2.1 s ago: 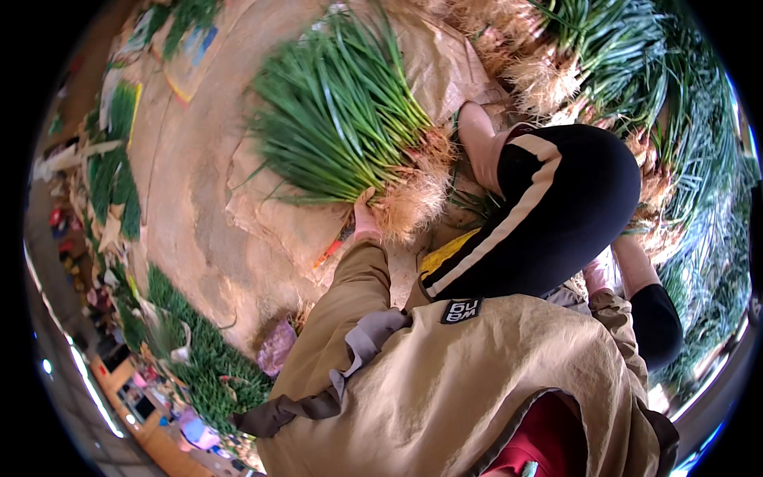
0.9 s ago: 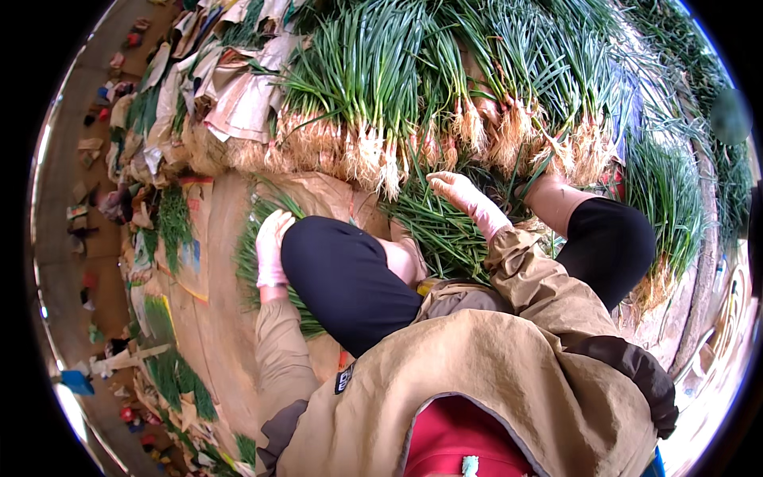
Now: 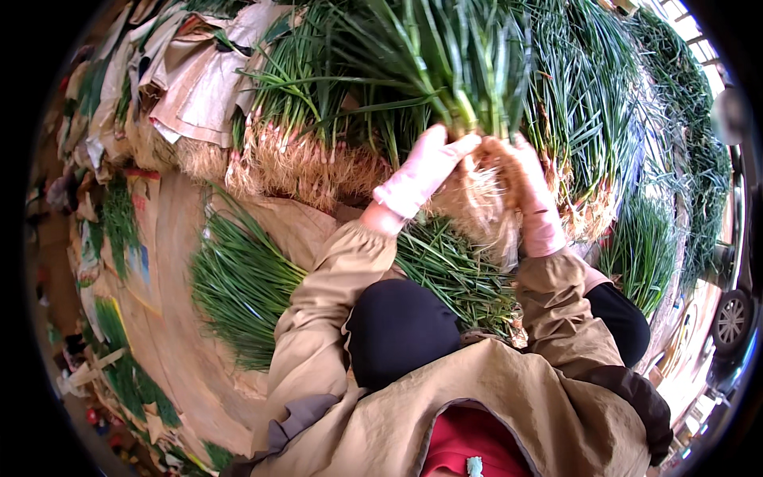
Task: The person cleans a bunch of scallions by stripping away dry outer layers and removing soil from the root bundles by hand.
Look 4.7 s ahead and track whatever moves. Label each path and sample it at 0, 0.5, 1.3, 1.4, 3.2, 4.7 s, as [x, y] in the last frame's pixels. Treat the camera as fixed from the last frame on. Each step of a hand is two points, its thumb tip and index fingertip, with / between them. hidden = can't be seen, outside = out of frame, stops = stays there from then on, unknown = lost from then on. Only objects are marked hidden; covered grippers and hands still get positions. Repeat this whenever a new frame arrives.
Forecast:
bunch of scallions: hidden hidden hidden hidden [378, 196] [393, 187]
large bundle of scallions: [475, 107] [436, 112] [428, 123] [428, 123] [428, 123] hidden
loose scallion leaves: hidden hidden [399, 235] [410, 253] hidden hidden
left hand: [473, 139]/[472, 141] [354, 153]/[337, 146] [324, 188]/[326, 186] [329, 178]/[329, 176] [397, 226]/[417, 218] [406, 208]/[420, 210]
right hand: [485, 142]/[484, 138] [512, 176]/[526, 155] [451, 246]/[452, 250] [462, 259]/[466, 260] [452, 288]/[453, 284] [413, 168]/[416, 188]

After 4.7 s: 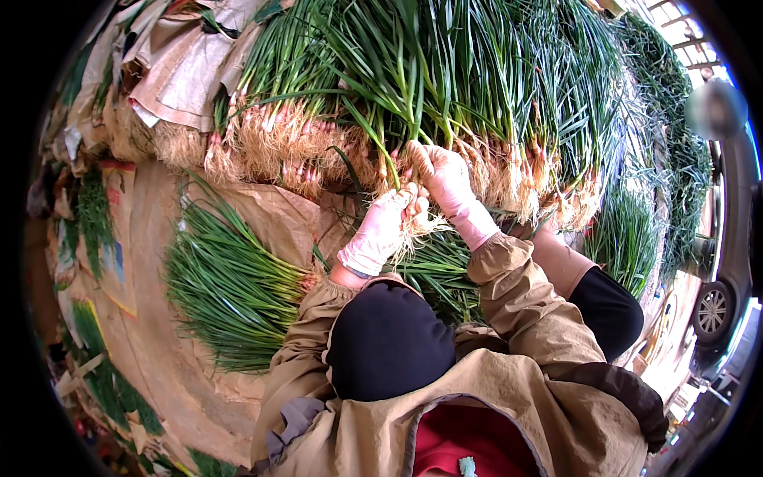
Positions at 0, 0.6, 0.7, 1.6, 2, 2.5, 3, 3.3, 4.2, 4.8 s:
bunch of scallions: [391, 167] [388, 152] [407, 146] [402, 156] [409, 160] [404, 155] [389, 158] [398, 157] [383, 159] [383, 150]
left hand: [404, 189]/[418, 191] [397, 186]/[404, 206] [420, 191]/[428, 205] [417, 183]/[428, 189] [420, 195]/[440, 203] [415, 182]/[432, 189] [396, 193]/[417, 201] [411, 195]/[433, 197] [397, 193]/[417, 189] [404, 194]/[416, 189]
right hand: [413, 147]/[413, 168] [398, 143]/[389, 157] [432, 118]/[422, 127] [421, 177]/[428, 178] [443, 211]/[460, 210] [425, 127]/[416, 139] [469, 266]/[479, 270] [419, 144]/[403, 153] [430, 168]/[438, 170] [529, 140]/[518, 143]

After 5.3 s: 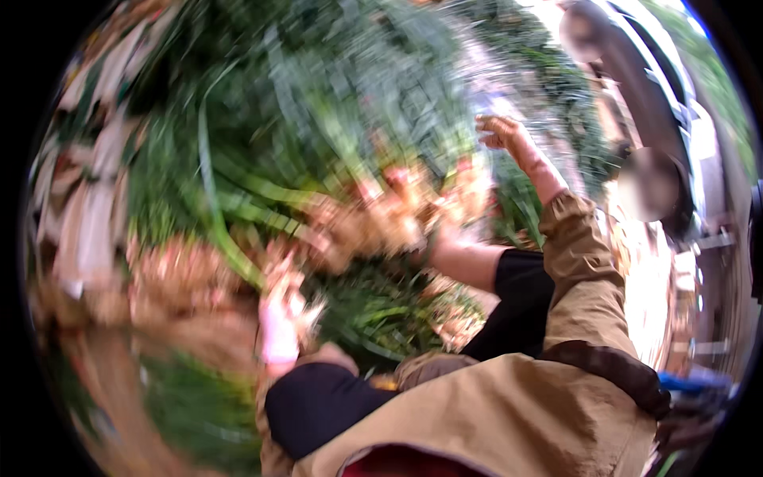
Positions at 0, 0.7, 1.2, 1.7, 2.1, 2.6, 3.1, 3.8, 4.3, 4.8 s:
bunch of scallions: [238, 260] [272, 252] [271, 253] [255, 259] [252, 251] [222, 271] [269, 254] [267, 254] [254, 262] [266, 253]
left hand: [284, 280]/[285, 265] [305, 272]/[315, 270] [298, 281]/[315, 280] [287, 283]/[297, 266] [286, 276]/[295, 255] [259, 275]/[263, 253] [305, 265]/[313, 266] [299, 270]/[305, 268] [290, 277]/[295, 269] [303, 277]/[308, 287]
right hand: [489, 123]/[479, 120] [297, 255]/[304, 257] [290, 232]/[279, 249] [349, 280]/[356, 277] [309, 189]/[310, 184] [334, 216]/[345, 215] [291, 246]/[297, 248] [309, 231]/[306, 242] [324, 218]/[335, 216] [292, 260]/[292, 259]

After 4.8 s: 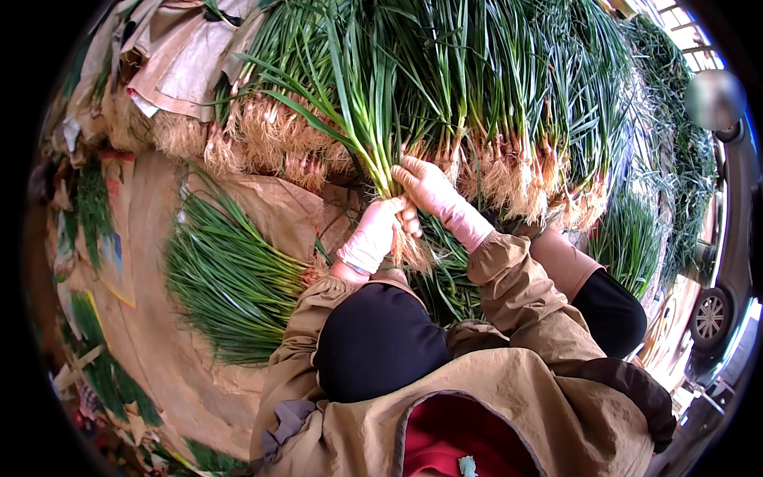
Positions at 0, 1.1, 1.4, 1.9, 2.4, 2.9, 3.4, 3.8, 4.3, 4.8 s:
bunch of scallions: [373, 153] [388, 149] [393, 156] [393, 151] [372, 148] [382, 151] [388, 152] [384, 157] [382, 152] [362, 142]
left hand: [403, 192]/[405, 203] [420, 191]/[434, 190] [422, 198]/[444, 200] [416, 197]/[429, 205] [409, 184]/[418, 176] [410, 186]/[420, 184] [410, 201]/[429, 199] [413, 202]/[426, 203] [400, 192]/[417, 192] [394, 177]/[406, 169]
right hand: [397, 171]/[395, 169] [437, 164]/[429, 164] [445, 148]/[431, 151] [419, 144]/[405, 158] [445, 150]/[459, 149] [461, 208]/[461, 210] [412, 162]/[402, 164] [421, 167]/[421, 171] [459, 171]/[454, 181] [440, 123]/[450, 127]

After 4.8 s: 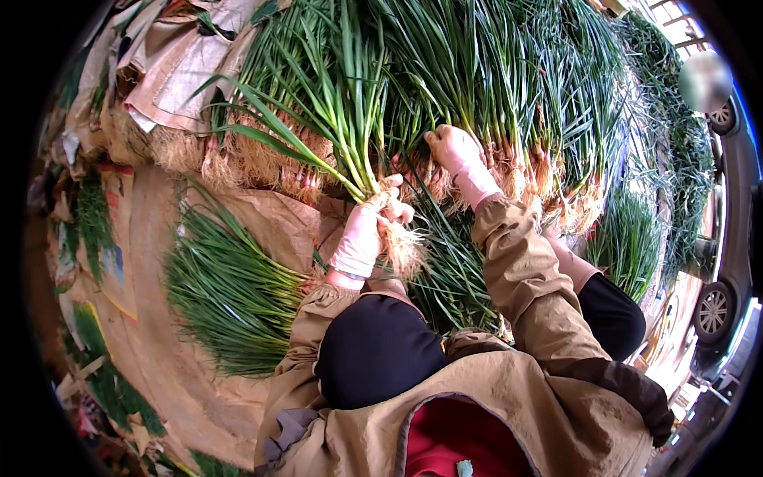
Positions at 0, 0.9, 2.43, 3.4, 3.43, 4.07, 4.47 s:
bunch of scallions: [352, 157] [366, 165] [388, 165] [370, 162] [372, 163] [385, 164] [354, 166]
left hand: [385, 191]/[396, 181] [399, 198]/[408, 201] [425, 211]/[434, 204] [406, 196]/[414, 196] [411, 196]/[416, 199] [409, 205]/[418, 204] [389, 200]/[400, 189]
right hand: [429, 134]/[440, 136] [418, 158]/[408, 164] [511, 157]/[506, 158] [414, 176]/[413, 181] [411, 186]/[410, 190] [415, 155]/[405, 164] [454, 173]/[465, 173]

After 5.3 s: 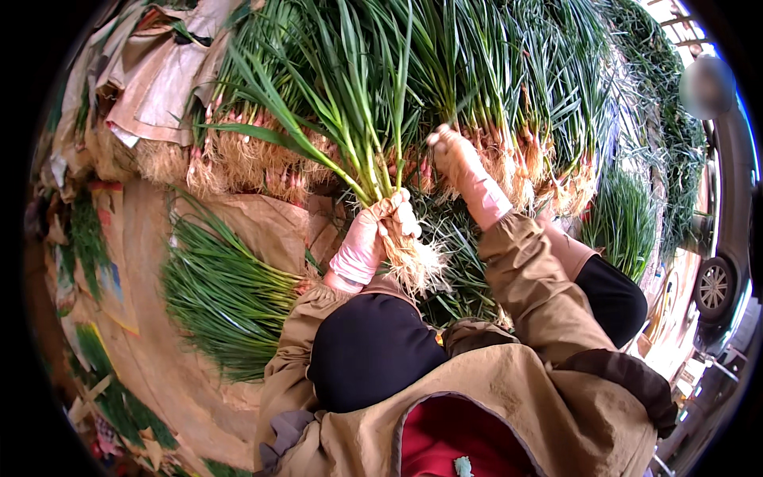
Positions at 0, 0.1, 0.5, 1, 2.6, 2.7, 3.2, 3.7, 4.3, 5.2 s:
bunch of scallions: [364, 157] [365, 156] [361, 156] [376, 157] [379, 160] [379, 161] [375, 152] [393, 103] [437, 105] [438, 172]
left hand: [393, 195]/[405, 195] [391, 186]/[405, 185] [400, 187]/[403, 178] [395, 196]/[403, 193] [416, 204]/[419, 201] [412, 204]/[414, 200] [402, 201]/[418, 205] [421, 164]/[422, 155] [471, 153]/[478, 153] [464, 221]/[473, 216]
right hand: [439, 127]/[432, 134] [439, 218]/[431, 215] [436, 132]/[438, 134] [418, 140]/[407, 154] [426, 131]/[421, 139] [428, 136]/[429, 146] [414, 199]/[416, 197] [597, 150]/[581, 142] [492, 123]/[502, 127] [480, 154]/[456, 160]

